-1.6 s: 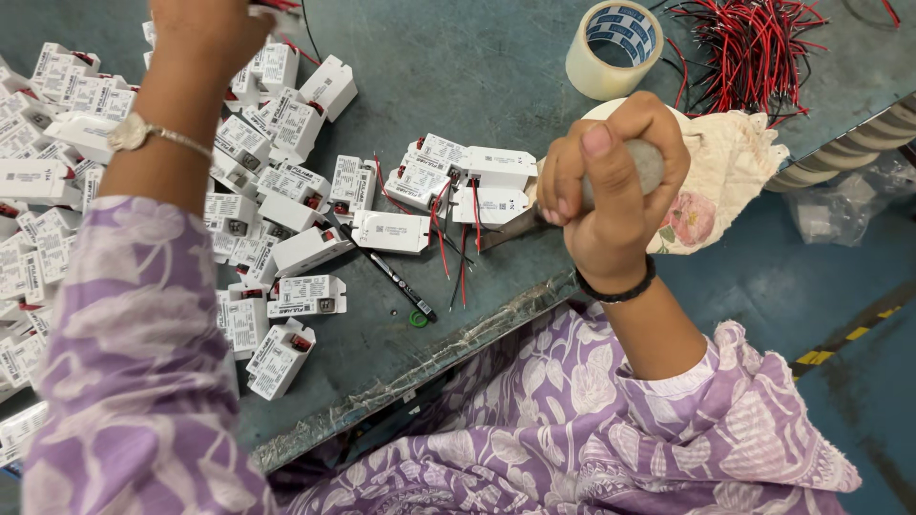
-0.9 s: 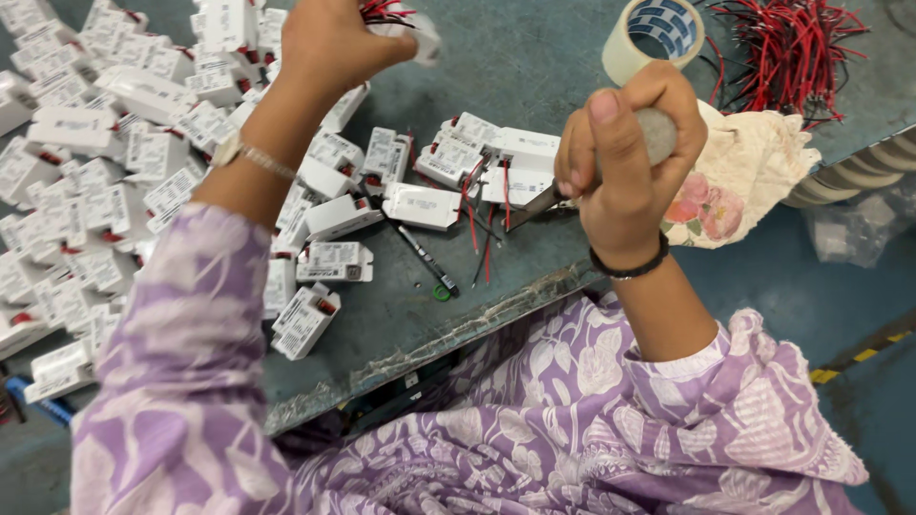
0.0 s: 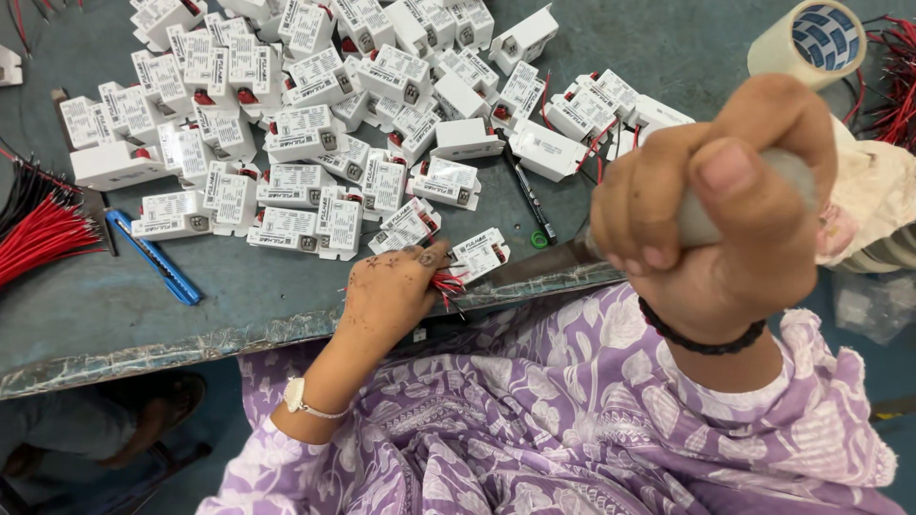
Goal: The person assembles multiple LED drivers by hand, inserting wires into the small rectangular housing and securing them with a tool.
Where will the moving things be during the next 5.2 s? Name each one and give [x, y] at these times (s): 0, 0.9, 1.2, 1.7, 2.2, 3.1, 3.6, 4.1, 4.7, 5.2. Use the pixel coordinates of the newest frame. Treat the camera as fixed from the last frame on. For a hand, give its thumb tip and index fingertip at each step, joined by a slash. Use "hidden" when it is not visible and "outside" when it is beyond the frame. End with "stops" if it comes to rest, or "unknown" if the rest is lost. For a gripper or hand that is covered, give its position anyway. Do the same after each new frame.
metal file with pale handle: [673, 226] [609, 236] [602, 230] [534, 294] [647, 156] [575, 101] [514, 222] [490, 209] [643, 222] [617, 232]
small bunch of short red and black wires: [444, 282] [474, 280] [475, 281] [473, 284] [448, 329] [502, 179] [410, 260] [433, 260] [510, 276] [460, 275]
white LED driver: [479, 255] [487, 237] [487, 237] [487, 237] [487, 237] [483, 137] [483, 157] stops
white LED driver: [547, 150] [547, 150] [547, 150] [547, 150] [547, 150] [548, 93] [470, 243] [463, 248] [488, 238] [485, 239]
left hand: [438, 281]/[443, 250] [468, 294]/[480, 278] [470, 295]/[476, 282] [462, 291]/[472, 280] [458, 316]/[451, 314] [486, 188]/[495, 160] [471, 266]/[456, 232] [463, 258]/[432, 251] [522, 274]/[502, 250] [477, 283]/[455, 250]
right hand: [745, 159]/[729, 169] [687, 189]/[681, 191] [680, 190]/[679, 184] [567, 351]/[583, 282] [839, 23]/[749, 79] [543, 122]/[558, 100] [469, 239]/[460, 242] [457, 225]/[466, 208] [771, 139]/[732, 187] [729, 167]/[702, 209]

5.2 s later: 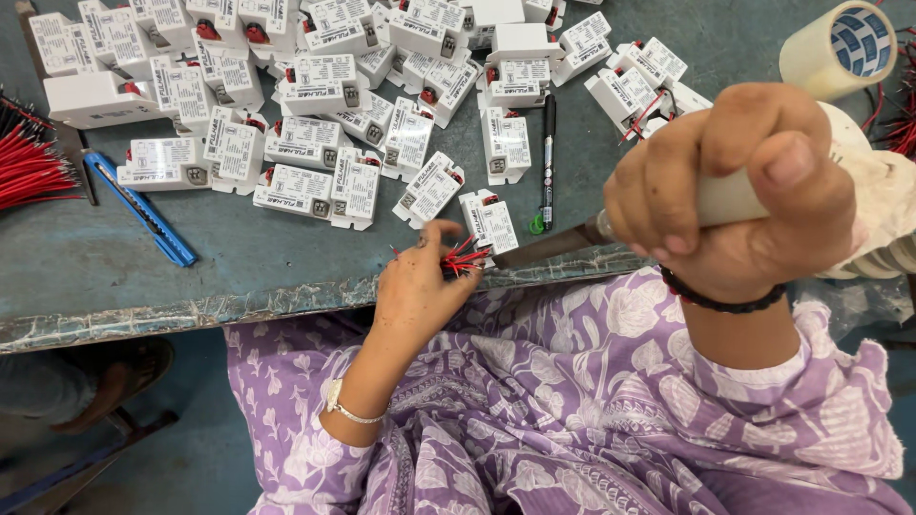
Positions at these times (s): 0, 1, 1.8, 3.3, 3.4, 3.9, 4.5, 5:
metal file with pale handle: [658, 215] [591, 278] [707, 74] [569, 220] [553, 186] [677, 194] [664, 192] [642, 176]
small bunch of short red and black wires: [459, 260] [479, 319] [473, 250] [436, 259] [435, 266] [481, 255] [464, 284] [438, 235]
white LED driver: [490, 223] [484, 225] [483, 216] [509, 134] stops
white LED driver: [624, 97] [624, 97] [624, 97] [477, 212] [471, 216] [504, 207] [496, 203] [496, 203]
left hand: [477, 270]/[455, 234] [466, 304]/[482, 278] [491, 267]/[450, 190] [435, 272]/[431, 231] [440, 274]/[435, 235] [499, 254]/[480, 215] [455, 293]/[469, 259] [437, 240]/[444, 214]
right hand: [797, 148]/[750, 194] [785, 319]/[683, 279] [681, 85]/[693, 61] [467, 209]/[494, 200] [493, 189]/[528, 192] [705, 159]/[693, 198] [832, 122]/[796, 158] [802, 100]/[767, 127]

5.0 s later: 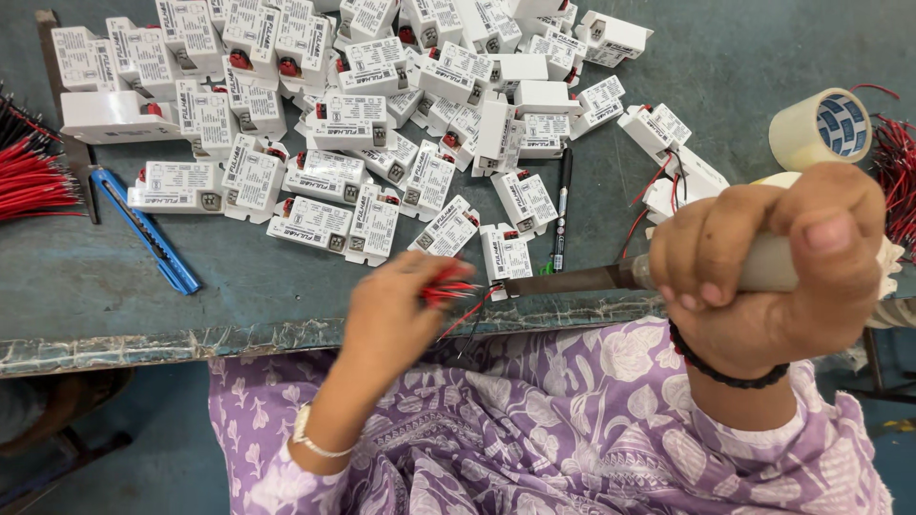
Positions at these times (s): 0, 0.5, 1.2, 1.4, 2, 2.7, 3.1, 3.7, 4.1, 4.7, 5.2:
metal file with pale handle: [670, 269] [618, 312] [832, 91] [719, 109] [699, 123] [572, 184] [532, 292] [575, 196] [581, 182] [479, 351] [521, 371]
small bunch of short red and black wires: [448, 289] [482, 312] [505, 288] [502, 244] [480, 288] [443, 294] [430, 297] [468, 317] [469, 302] [474, 296] [365, 324]
white LED driver: [505, 255] [505, 255] [508, 235] [495, 208] [510, 185] stops
white LED driver: [698, 172] [698, 172] [698, 172] [698, 172] [646, 142] [487, 289] [485, 307] [483, 332] [481, 348] [501, 380] [523, 416]
white LED driver: [445, 232] [445, 232] [445, 232] [448, 209] [466, 197] stops
left hand: [448, 295]/[455, 268] [469, 323]/[478, 309] [502, 293]/[503, 259] [498, 248]/[495, 228] [501, 284]/[519, 245] [447, 307]/[440, 298] [444, 304]/[440, 296] [470, 333]/[467, 320] [471, 318]/[458, 313] [472, 314]/[459, 310] [410, 321]/[418, 334]
right hand: [829, 226]/[792, 241] [640, 339]/[622, 292] [755, 71]/[782, 76] [691, 121]/[711, 92] [642, 146]/[651, 135] [528, 213]/[534, 215] [503, 327]/[500, 284] [521, 216]/[535, 209] [535, 201]/[540, 199] [482, 369]/[456, 345] [505, 391]/[497, 380]

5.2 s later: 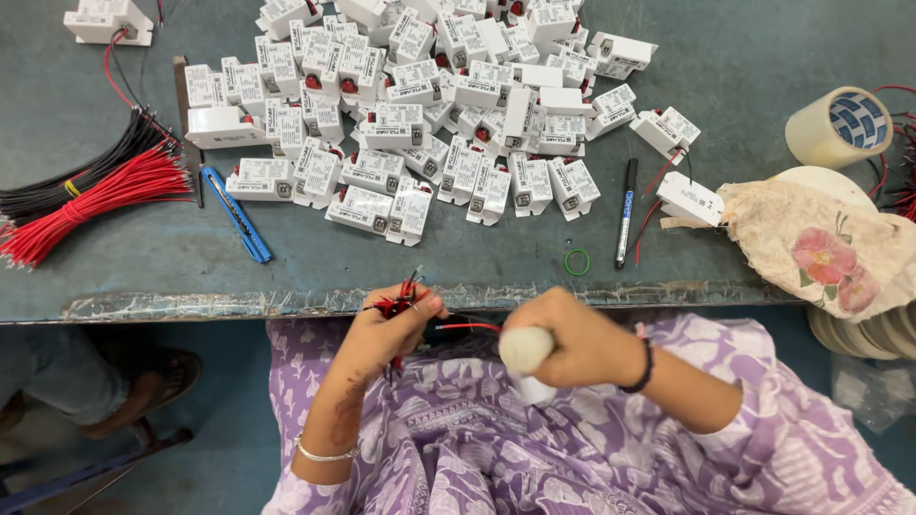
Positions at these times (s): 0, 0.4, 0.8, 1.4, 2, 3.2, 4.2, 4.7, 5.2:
metal file with pale handle: [534, 346] [496, 278] [495, 299] [628, 210] [619, 223] [720, 171] [793, 143] [707, 133] [576, 264]
small bunch of short red and black wires: [398, 303] [369, 286] [423, 294] [483, 291] [485, 299] [474, 283] [435, 234] [441, 297] [434, 304]
white LED driver: [535, 388] [469, 251] [470, 250] [498, 258] [501, 264] [488, 252] [456, 127] stops
white LED driver: [666, 132] [666, 132] [666, 132] [666, 132] [666, 132] [666, 132] [666, 132] [663, 113] [499, 235]
green rubber band: [577, 262] [577, 262] [577, 262] [577, 262] [577, 262] [577, 262] [750, 130] [741, 147] [732, 166]
left hand: [436, 301]/[444, 315] [389, 276]/[394, 253] [437, 297]/[437, 271] [470, 302]/[492, 278] [471, 309]/[497, 286] [498, 287]/[466, 252] [461, 228]/[462, 192] [459, 299]/[472, 273] [455, 289]/[460, 271]
right hand: [519, 364]/[512, 354] [472, 317]/[466, 306] [487, 314]/[475, 296] [628, 189]/[655, 204] [633, 204]/[655, 211] [671, 169]/[683, 175] [726, 144]/[763, 124] [669, 126]/[693, 100] [499, 256]/[521, 232]

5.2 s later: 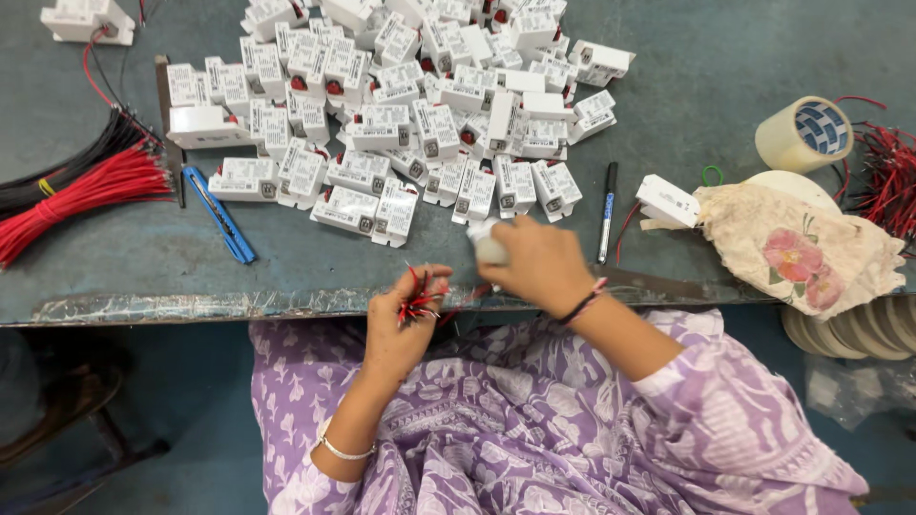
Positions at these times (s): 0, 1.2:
metal file with pale handle: [558, 267] [633, 258]
small bunch of short red and black wires: [418, 305] [479, 307]
white LED driver: [484, 237] [502, 269]
left hand: [439, 290]/[444, 272] [476, 321]/[487, 305]
right hand: [483, 258]/[505, 234] [679, 256]/[681, 265]

